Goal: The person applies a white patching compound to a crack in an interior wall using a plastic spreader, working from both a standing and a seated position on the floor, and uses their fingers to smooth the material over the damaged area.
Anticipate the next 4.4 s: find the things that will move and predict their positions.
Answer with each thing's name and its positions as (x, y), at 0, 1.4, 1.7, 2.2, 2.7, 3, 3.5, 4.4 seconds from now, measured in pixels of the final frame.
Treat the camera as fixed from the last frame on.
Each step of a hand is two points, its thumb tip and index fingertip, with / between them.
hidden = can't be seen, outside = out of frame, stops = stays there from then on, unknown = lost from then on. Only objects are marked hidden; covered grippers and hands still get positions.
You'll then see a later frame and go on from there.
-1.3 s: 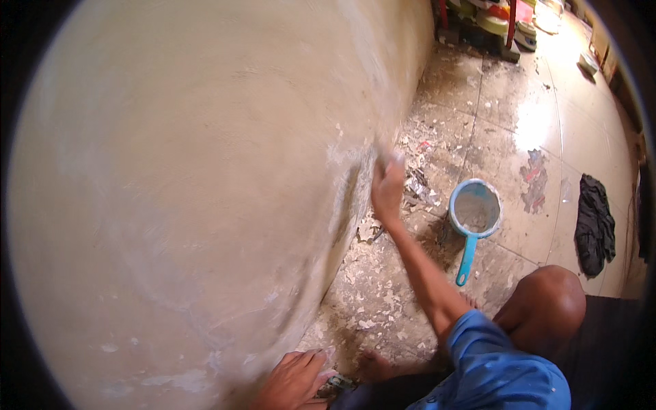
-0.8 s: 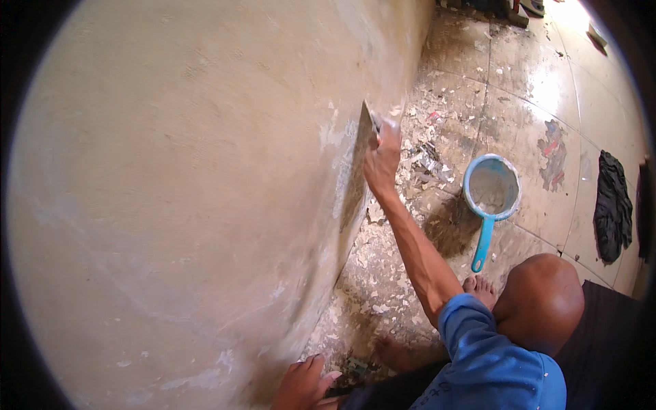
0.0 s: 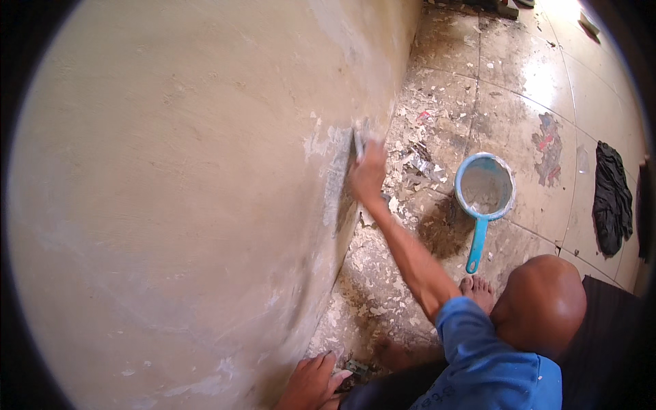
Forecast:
flat putty scraper: (358, 142) (351, 163) (368, 122) (352, 128) (354, 155) (362, 175) (375, 177) (334, 207)
left hand: (337, 379)/(331, 355) (342, 369)/(333, 347) (339, 373)/(331, 353) (336, 372)/(330, 349) (340, 373)/(333, 350) (352, 370)/(343, 348) (361, 374)/(351, 355) (367, 380)/(360, 360)
right hand: (358, 155)/(364, 135) (356, 169)/(362, 149) (362, 132)/(368, 118) (351, 134)/(360, 119) (362, 160)/(363, 152) (358, 183)/(363, 169) (366, 190)/(371, 182) (345, 201)/(353, 187)

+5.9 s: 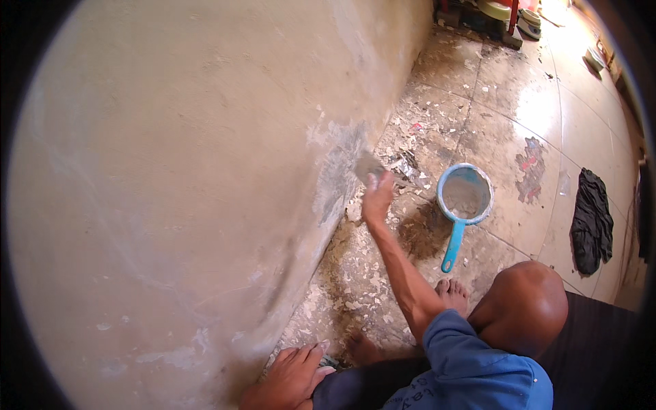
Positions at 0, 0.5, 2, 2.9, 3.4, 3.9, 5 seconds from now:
flat putty scraper: (369, 169) (325, 208) (375, 166) (371, 187) (365, 189) (336, 213) (492, 180)
left hand: (329, 374)/(322, 350) (339, 381)/(338, 356) (330, 379)/(324, 354) (332, 378)/(327, 352) (315, 379)/(308, 359) (319, 386)/(316, 363) (440, 247)/(434, 231)
right hand: (367, 179)/(376, 172) (326, 222)/(328, 201) (376, 190)/(367, 171) (373, 204)/(368, 190) (360, 201)/(365, 203) (333, 236)/(337, 220) (498, 183)/(491, 177)

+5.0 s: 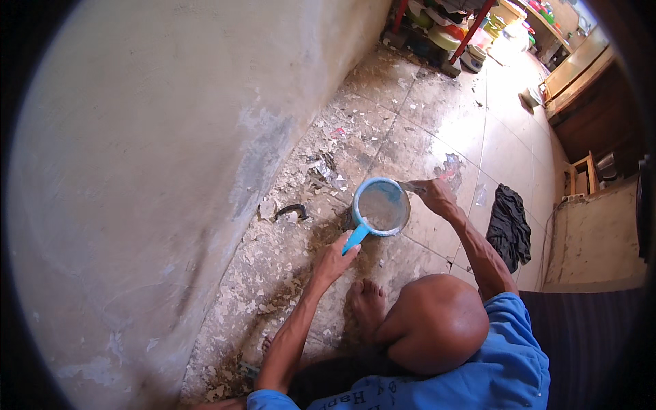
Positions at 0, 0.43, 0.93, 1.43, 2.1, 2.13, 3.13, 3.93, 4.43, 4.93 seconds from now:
flat putty scraper: (412, 187) (410, 169) (411, 168) (419, 179) (418, 191) (419, 184) (402, 167) (377, 215) (374, 220) (402, 193)
left hand: (359, 246)/(352, 231) (359, 244)/(353, 229) (358, 244)/(351, 230) (359, 252)/(352, 241) (361, 252)/(353, 238) (360, 252)/(352, 238) (361, 247)/(354, 232) (362, 256)/(355, 245) (360, 256)/(352, 245) (363, 250)/(356, 239)
right hand: (418, 189)/(411, 184) (422, 174)/(416, 165) (412, 175)/(406, 168) (433, 183)/(432, 179) (431, 192)/(427, 185) (431, 189)/(427, 181) (414, 177)/(401, 171) (385, 212)/(384, 213) (381, 221)/(371, 214) (413, 192)/(410, 189)

